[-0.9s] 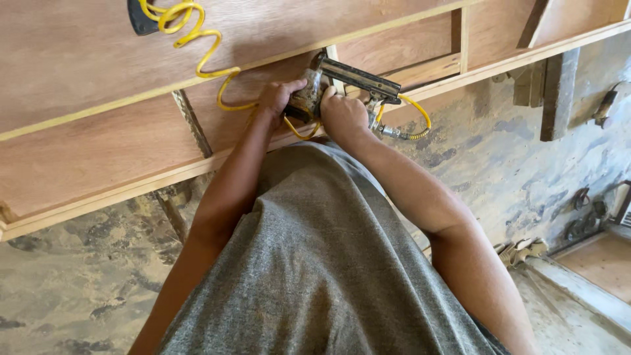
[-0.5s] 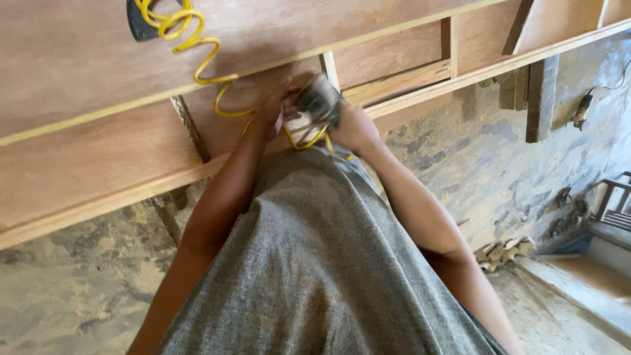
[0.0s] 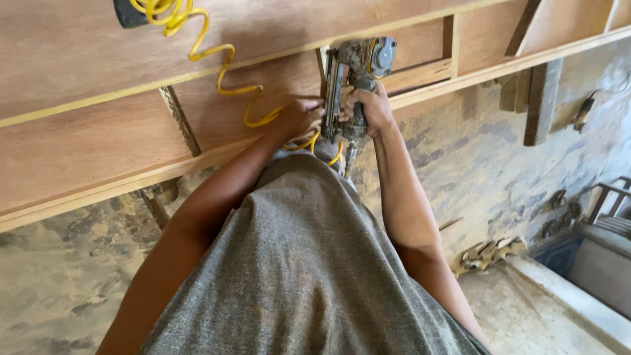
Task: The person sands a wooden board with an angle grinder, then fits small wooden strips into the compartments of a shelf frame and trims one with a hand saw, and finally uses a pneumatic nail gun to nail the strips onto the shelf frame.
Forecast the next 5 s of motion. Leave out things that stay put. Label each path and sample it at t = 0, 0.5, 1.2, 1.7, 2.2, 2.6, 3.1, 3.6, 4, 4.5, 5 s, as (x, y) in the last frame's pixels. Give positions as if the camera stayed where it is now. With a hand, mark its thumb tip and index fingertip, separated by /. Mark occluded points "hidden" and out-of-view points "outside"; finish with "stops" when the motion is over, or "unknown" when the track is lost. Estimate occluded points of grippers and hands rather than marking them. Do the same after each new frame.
pneumatic nail gun: (357, 84) (354, 84) (343, 94) (342, 93) (386, 105) (450, 93) (497, 57) (493, 48) (480, 51) (467, 58) (466, 56)
yellow coiled air hose: (212, 51) (208, 56) (205, 55) (204, 55) (217, 46) (279, 32) (331, 42) (326, 47) (321, 43) (318, 40) (326, 34)
left hand: (338, 105)/(336, 93) (322, 104)/(318, 97) (308, 108)/(305, 94) (304, 110)/(297, 100) (345, 120)/(342, 106) (416, 98)/(415, 81) (473, 17)/(454, 22) (472, 19)/(450, 29) (462, 27)/(443, 44) (450, 46)/(438, 56) (449, 44)/(439, 55)
right hand: (351, 92)/(351, 92) (348, 89)/(344, 86) (337, 94)/(331, 88) (334, 95)/(332, 96) (382, 113)/(381, 102) (446, 96)/(443, 88) (496, 53)/(490, 50) (496, 44)/(487, 41) (485, 58)/(477, 53) (467, 64)/(459, 59) (466, 61)/(463, 58)

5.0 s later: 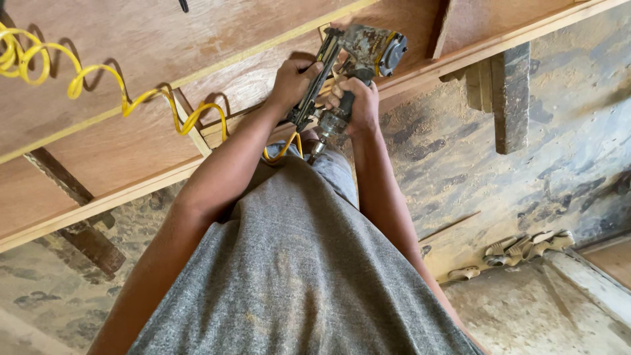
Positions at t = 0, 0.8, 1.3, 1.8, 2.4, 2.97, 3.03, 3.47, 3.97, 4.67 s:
pneumatic nail gun: (351, 71) (355, 72) (366, 74) (367, 83) (343, 79) (420, 110) (447, 115) (550, 100) (507, 68) (515, 47)
yellow coiled air hose: (122, 97) (121, 99) (118, 95) (120, 101) (140, 75) (176, 76) (183, 71) (313, 63) (338, 88) (339, 86)
thin wooden divider strip: (444, 29) (444, 29) (444, 29) (444, 29) (444, 29) (444, 29) (444, 29) (447, 12) (442, 21) (437, 17)
left hand: (329, 59)/(326, 70) (332, 60)/(332, 74) (344, 67)/(326, 78) (324, 73)/(324, 73) (312, 59)/(325, 66) (361, 60)/(356, 60) (388, 57)/(377, 53) outside outside outside
right hand: (343, 80)/(341, 76) (350, 82)/(347, 72) (374, 66)/(366, 68) (354, 108)/(350, 97) (339, 94)/(341, 84) (403, 126)/(404, 119) (427, 126)/(429, 122) (531, 115)/(532, 105) (502, 82)/(504, 82) (508, 61)/(505, 53)

